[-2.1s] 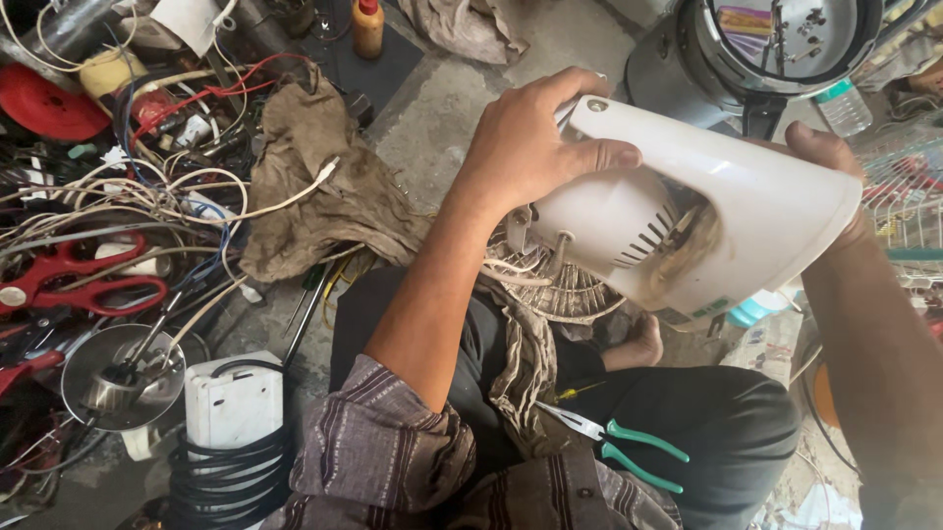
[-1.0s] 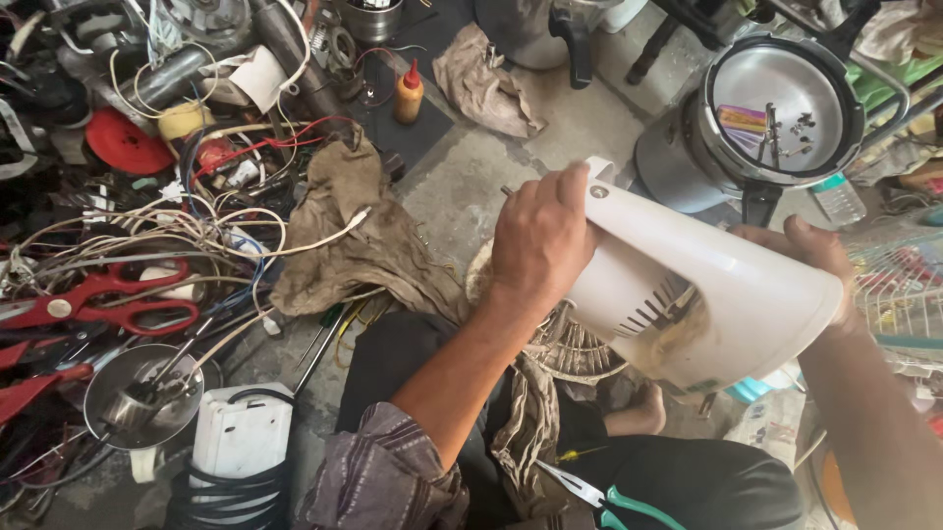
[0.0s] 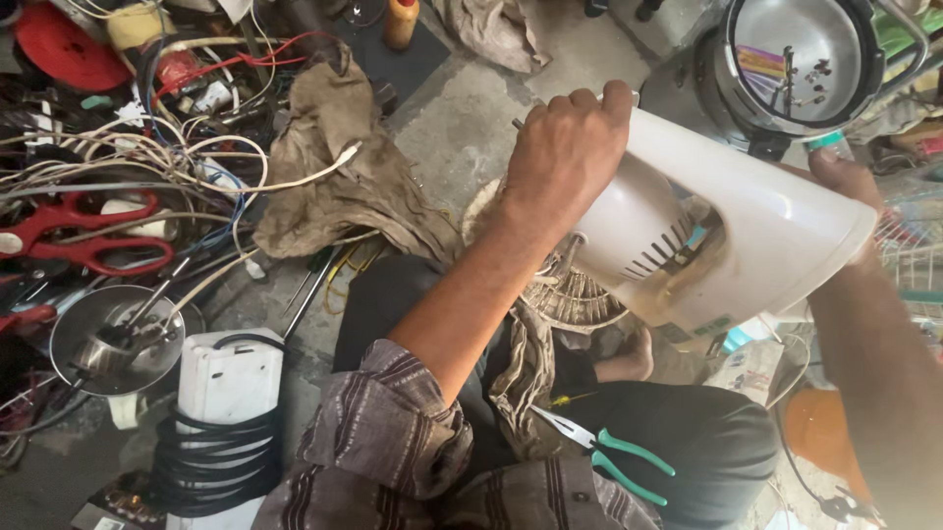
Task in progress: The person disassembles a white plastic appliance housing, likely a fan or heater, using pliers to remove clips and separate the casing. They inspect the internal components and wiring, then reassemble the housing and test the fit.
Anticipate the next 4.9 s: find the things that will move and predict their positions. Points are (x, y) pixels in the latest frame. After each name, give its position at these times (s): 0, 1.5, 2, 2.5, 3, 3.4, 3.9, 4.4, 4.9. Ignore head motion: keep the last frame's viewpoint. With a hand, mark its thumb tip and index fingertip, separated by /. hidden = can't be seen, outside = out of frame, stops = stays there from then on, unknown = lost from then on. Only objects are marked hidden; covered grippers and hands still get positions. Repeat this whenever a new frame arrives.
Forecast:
white plastic fan motor housing with stand: (700, 224) (695, 216) (700, 212) (704, 212) (702, 212) (705, 209) (598, 195) (583, 210) (589, 210)
left hand: (594, 114)/(595, 98) (589, 122)/(589, 106) (588, 123)/(578, 106) (593, 132)/(582, 110) (610, 151)/(610, 99) (586, 138)/(603, 93) (486, 103)/(524, 68) (485, 103)/(521, 76) (486, 97)/(515, 69)
right hand: (825, 156)/(742, 166) (869, 183)/(805, 172) (879, 186)/(805, 173) (881, 182)/(808, 173) (881, 178)/(799, 165) (889, 184)/(807, 149) (734, 184)/(664, 165) (712, 227)/(639, 189) (689, 245)/(635, 203)

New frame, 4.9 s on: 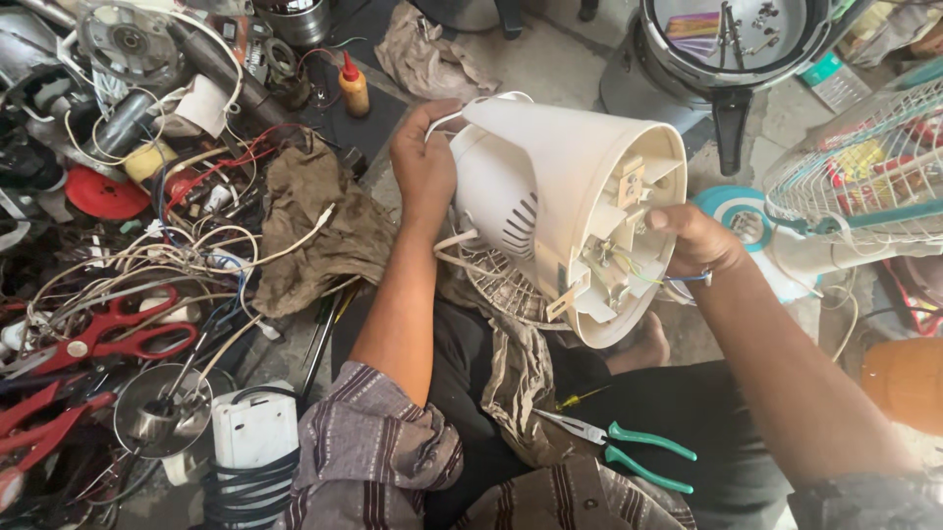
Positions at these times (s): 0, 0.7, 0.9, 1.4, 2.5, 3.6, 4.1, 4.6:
white plastic fan motor housing with stand: (557, 211) (563, 201) (566, 206) (645, 209) (646, 207) (645, 203) (585, 201) (586, 214)
left hand: (440, 138)/(456, 107) (436, 137)/(451, 107) (441, 137)/(455, 107) (519, 138)/(524, 108) (522, 137)/(528, 105) (516, 133)/(519, 97) (644, 283)/(597, 195) (617, 300)/(587, 227)
right hand: (654, 220)/(602, 192) (655, 213)/(614, 171) (655, 216)/(615, 174) (693, 216)/(656, 163) (721, 192)/(683, 143) (728, 183)/(686, 139) (658, 179)/(641, 168) (660, 201)/(641, 171)

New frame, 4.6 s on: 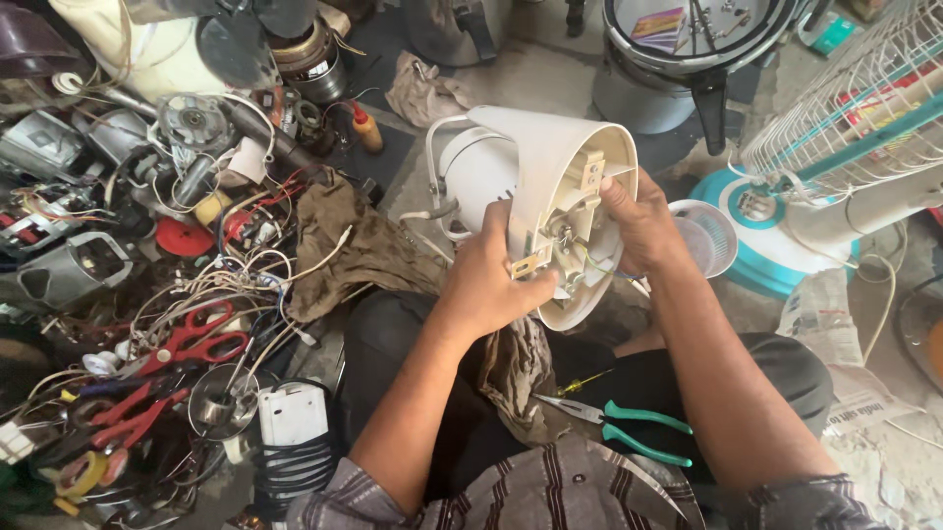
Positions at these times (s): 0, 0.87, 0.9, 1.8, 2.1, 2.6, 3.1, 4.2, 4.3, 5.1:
white plastic fan motor housing with stand: (530, 203) (535, 206) (535, 206) (533, 208) (538, 209) (565, 211) (578, 209) (590, 212) (591, 213) (594, 228)
left hand: (554, 273)/(523, 213) (551, 271)/(534, 215) (551, 271)/(533, 215) (553, 270)/(529, 215) (566, 280)/(531, 224) (454, 212)/(447, 184) (453, 133)/(486, 139) (476, 164)/(505, 173) (478, 166)/(506, 176) (482, 180)/(505, 180)
right hand: (601, 182)/(592, 158) (609, 184)/(595, 165) (608, 184)/(593, 166) (610, 189)/(602, 169) (635, 166)/(622, 140) (619, 214)/(656, 152) (628, 229)/(664, 155) (603, 267)/(627, 233) (559, 307)/(591, 264) (536, 306)/(594, 250)

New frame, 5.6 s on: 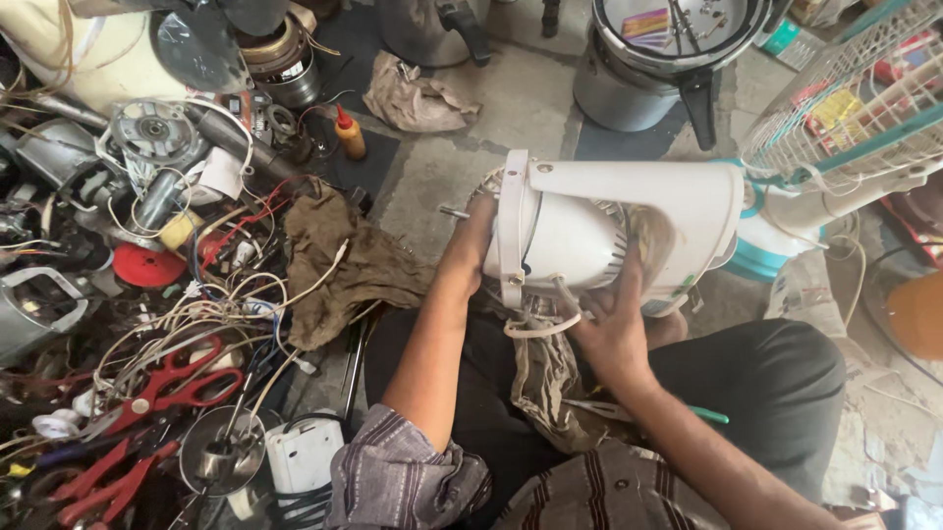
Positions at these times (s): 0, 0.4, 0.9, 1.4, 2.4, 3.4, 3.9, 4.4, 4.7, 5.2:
white plastic fan motor housing with stand: (619, 236) (616, 232) (614, 229) (613, 225) (615, 224) (602, 208) (601, 209) (592, 207) (585, 210) (566, 180)
left hand: (490, 191)/(517, 188) (492, 189)/(515, 185) (493, 185)/(521, 186) (493, 195)/(518, 192) (495, 194)/(515, 195) (485, 193)/(507, 193) (483, 200)/(495, 199) (474, 196)/(496, 197) (475, 198)/(498, 192) (472, 199)/(490, 182)
right hand: (563, 302)/(633, 244) (555, 292)/(629, 241) (589, 307)/(632, 243) (559, 270)/(567, 191) (551, 281)/(564, 187) (551, 277)/(547, 178) (554, 278)/(549, 178) (579, 339)/(601, 279) (584, 315)/(621, 250) (596, 314)/(614, 230)

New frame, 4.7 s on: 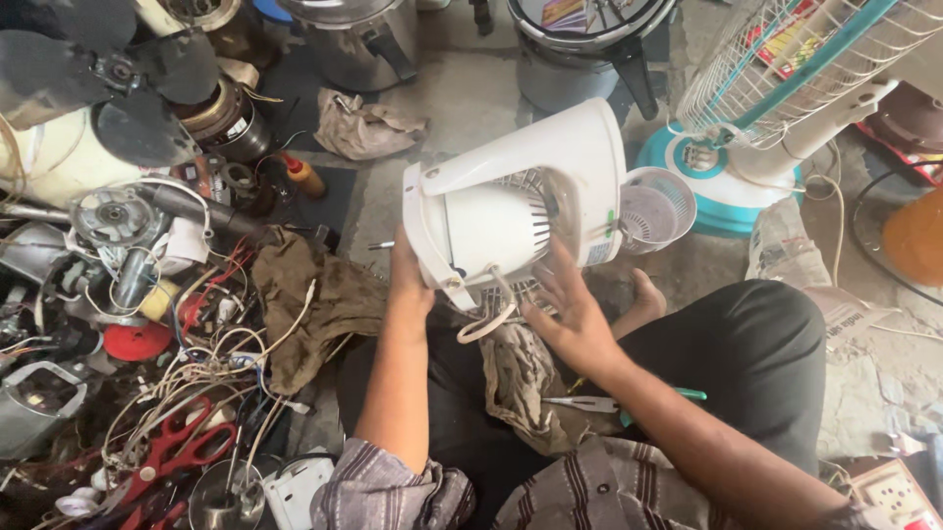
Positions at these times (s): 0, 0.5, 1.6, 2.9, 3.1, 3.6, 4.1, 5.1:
white plastic fan motor housing with stand: (523, 206) (483, 184) (354, 147) (402, 156) (402, 156) (403, 153) (412, 146) (410, 156)
left hand: (411, 215)/(436, 204) (402, 218)/(423, 197) (345, 242)/(356, 191) unknown
right hand: (528, 312)/(556, 241) (526, 312)/(525, 228) (337, 169)/(378, 120) (454, 151)/(456, 121) (454, 147)/(453, 133) (450, 141)/(454, 121) (462, 144)/(461, 117) (454, 150)/(451, 115)

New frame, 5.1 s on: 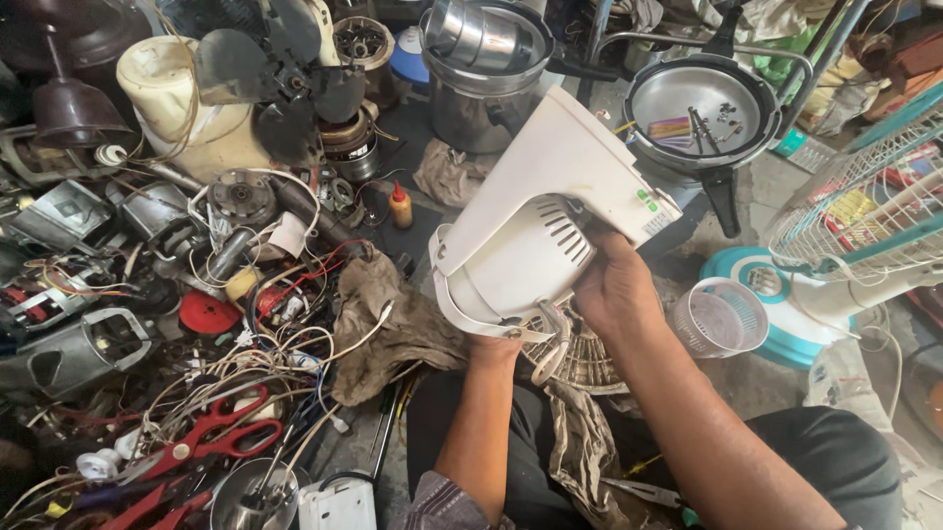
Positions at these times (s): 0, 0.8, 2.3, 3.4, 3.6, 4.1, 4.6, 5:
white plastic fan motor housing with stand: (548, 224) (549, 222) (555, 222) (559, 207) (561, 210) (557, 212) (566, 227) (577, 232)
right hand: (592, 228)/(593, 200) (595, 223)/(599, 201) (556, 263)/(587, 210) (611, 217)/(597, 196) (614, 215)/(604, 201) (595, 321)/(611, 273) (582, 234)/(594, 199) (598, 222)/(605, 201)

